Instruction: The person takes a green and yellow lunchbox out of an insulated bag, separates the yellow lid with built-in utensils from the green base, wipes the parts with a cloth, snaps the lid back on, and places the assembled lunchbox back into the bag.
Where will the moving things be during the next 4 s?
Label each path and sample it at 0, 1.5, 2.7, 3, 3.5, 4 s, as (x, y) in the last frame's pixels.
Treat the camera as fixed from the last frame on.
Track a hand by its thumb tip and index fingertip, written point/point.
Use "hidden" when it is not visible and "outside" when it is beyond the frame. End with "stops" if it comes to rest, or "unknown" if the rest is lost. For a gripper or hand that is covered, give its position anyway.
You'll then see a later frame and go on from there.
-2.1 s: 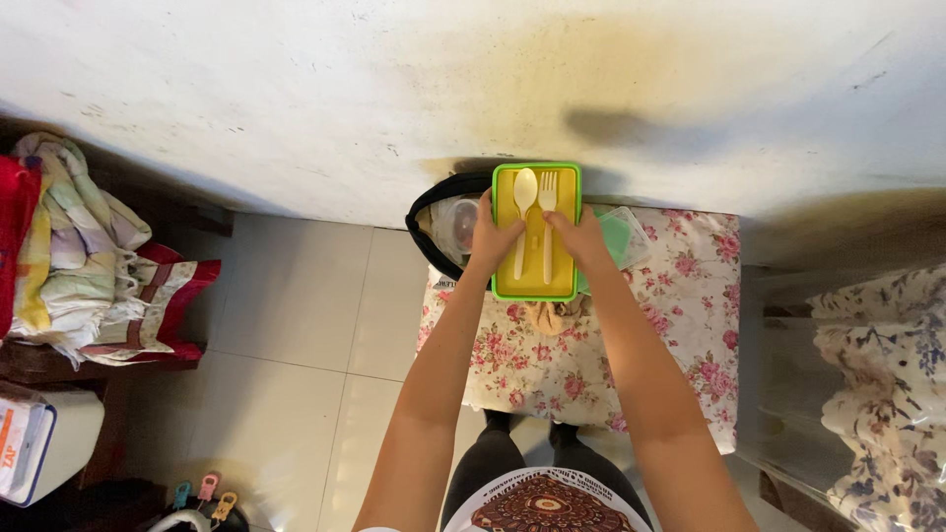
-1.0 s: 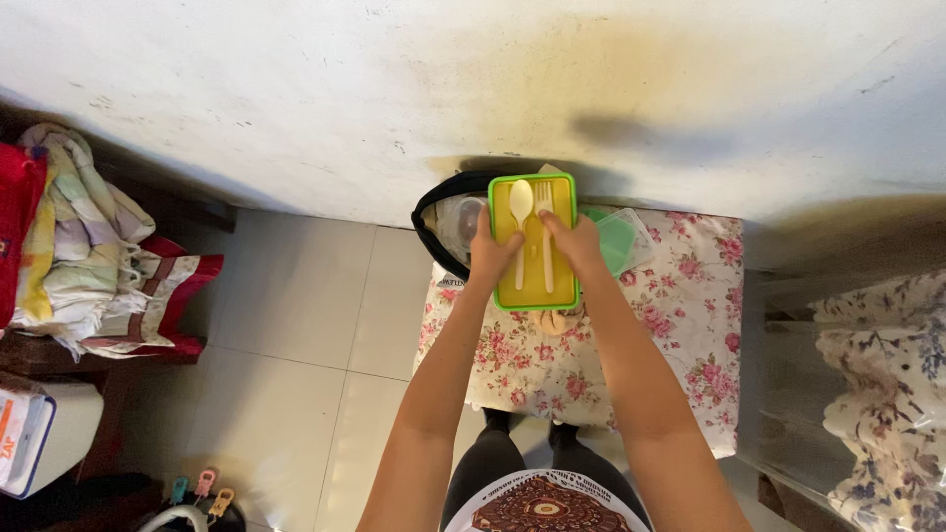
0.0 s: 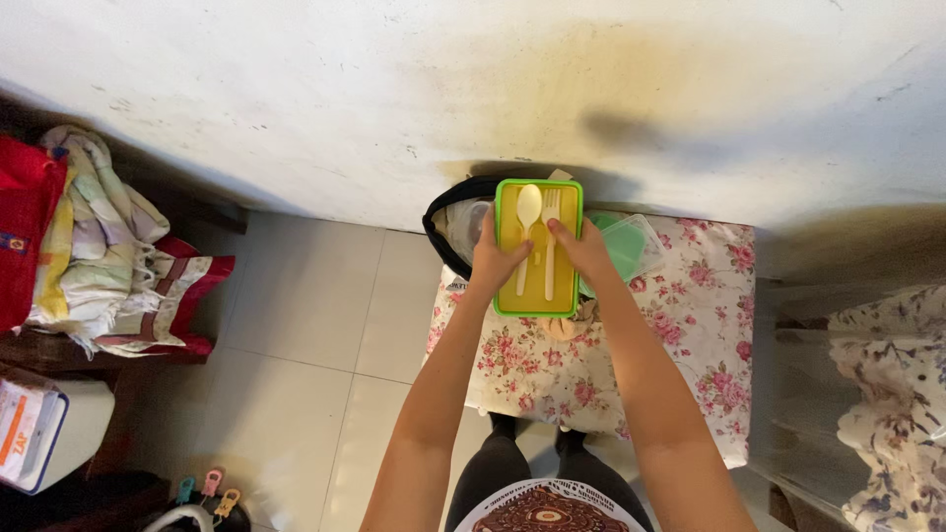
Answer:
yellow lunchbox lid with green rim and built-in utensils: (537, 248) (541, 261) (517, 268) (524, 263) (527, 253) (549, 240)
clear plastic cover: (628, 250) (628, 250) (608, 252) (613, 251) (656, 248) (575, 224)
left hand: (528, 244)/(492, 202) (527, 241)/(504, 213) (477, 248)/(473, 241) (485, 246)/(482, 236) (489, 235)/(480, 224) (514, 216)/(506, 202)
right hand: (552, 222)/(559, 221) (534, 222)/(550, 211) (587, 293)/(597, 277) (585, 287)/(594, 276) (639, 270)/(664, 265) (555, 282)/(554, 270)

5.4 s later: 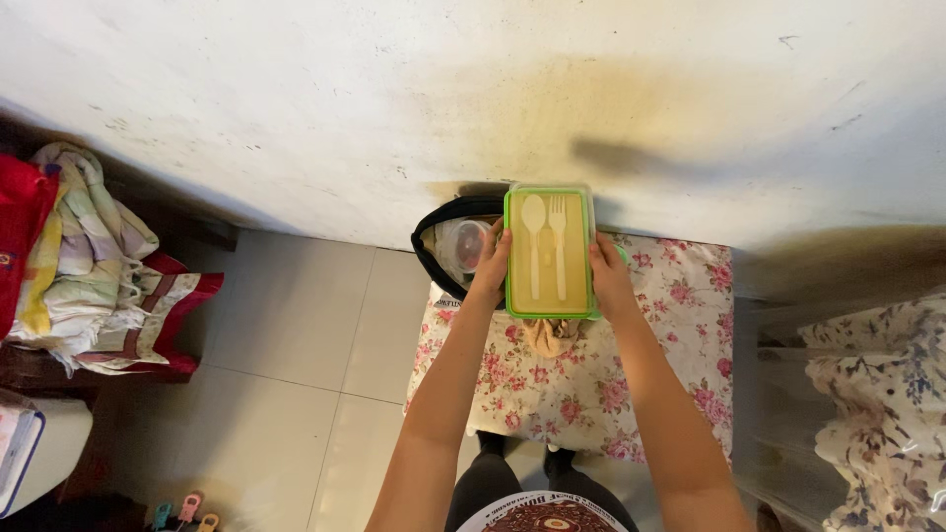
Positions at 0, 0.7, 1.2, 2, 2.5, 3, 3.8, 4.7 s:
yellow lunchbox lid with green rim and built-in utensils: (548, 253) (548, 253) (547, 256) (547, 260) (550, 279) (533, 266) (542, 212) (521, 214)
clear plastic cover: (551, 248) (556, 249) (554, 252) (547, 258) (550, 279) (533, 266) (542, 212) (521, 213)
left hand: (505, 230)/(507, 218) (502, 228)/(507, 215) (500, 228)/(507, 219) (511, 239)/(511, 224) (508, 231)/(524, 233) (474, 213)/(483, 215) (515, 253)/(514, 246) (497, 264)/(500, 253)
right hand: (592, 244)/(585, 231) (598, 248)/(595, 238) (594, 253)/(594, 243) (589, 235)/(583, 241) (582, 238)/(575, 251) (573, 269)/(564, 274) (575, 255)/(568, 250) (552, 264)/(546, 253)

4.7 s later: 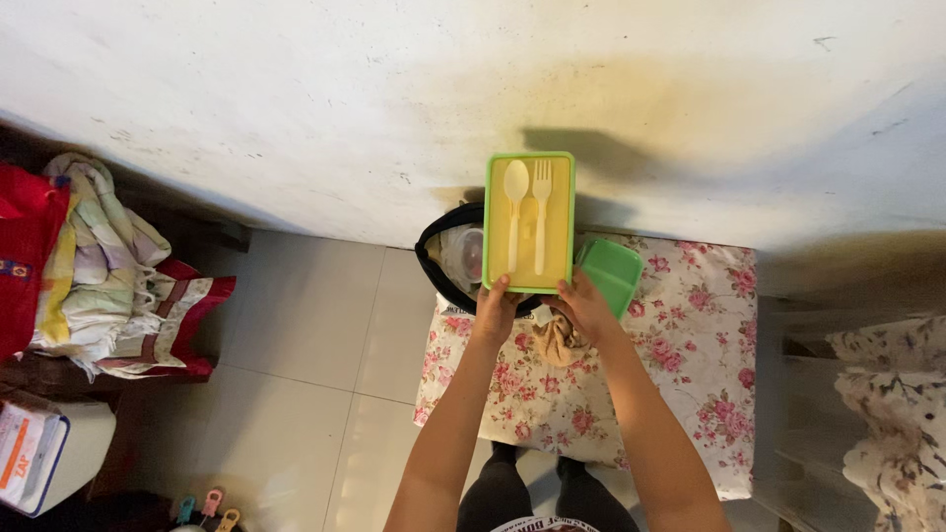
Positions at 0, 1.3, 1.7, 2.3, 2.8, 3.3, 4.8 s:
yellow lunchbox lid with green rim and built-in utensils: (529, 223) (512, 244) (511, 245) (503, 247) (522, 259) (548, 283) (549, 283)
clear plastic cover: (529, 223) (512, 244) (511, 245) (503, 247) (522, 259) (548, 283) (549, 283)
beige cloth: (560, 338) (560, 344) (561, 340) (580, 323) (575, 271) (505, 317) (564, 250)
left hand: (504, 275)/(508, 262) (469, 276)/(472, 265) (469, 276)/(476, 267) (460, 278)/(468, 266) (478, 277)/(493, 267) (484, 282)/(509, 276) (507, 283)/(496, 251)
right hand: (561, 277)/(556, 262) (561, 315)/(566, 320) (543, 358)/(548, 344) (588, 314)/(595, 308) (598, 267)/(609, 251) (490, 320)/(504, 279) (557, 244)/(555, 216)

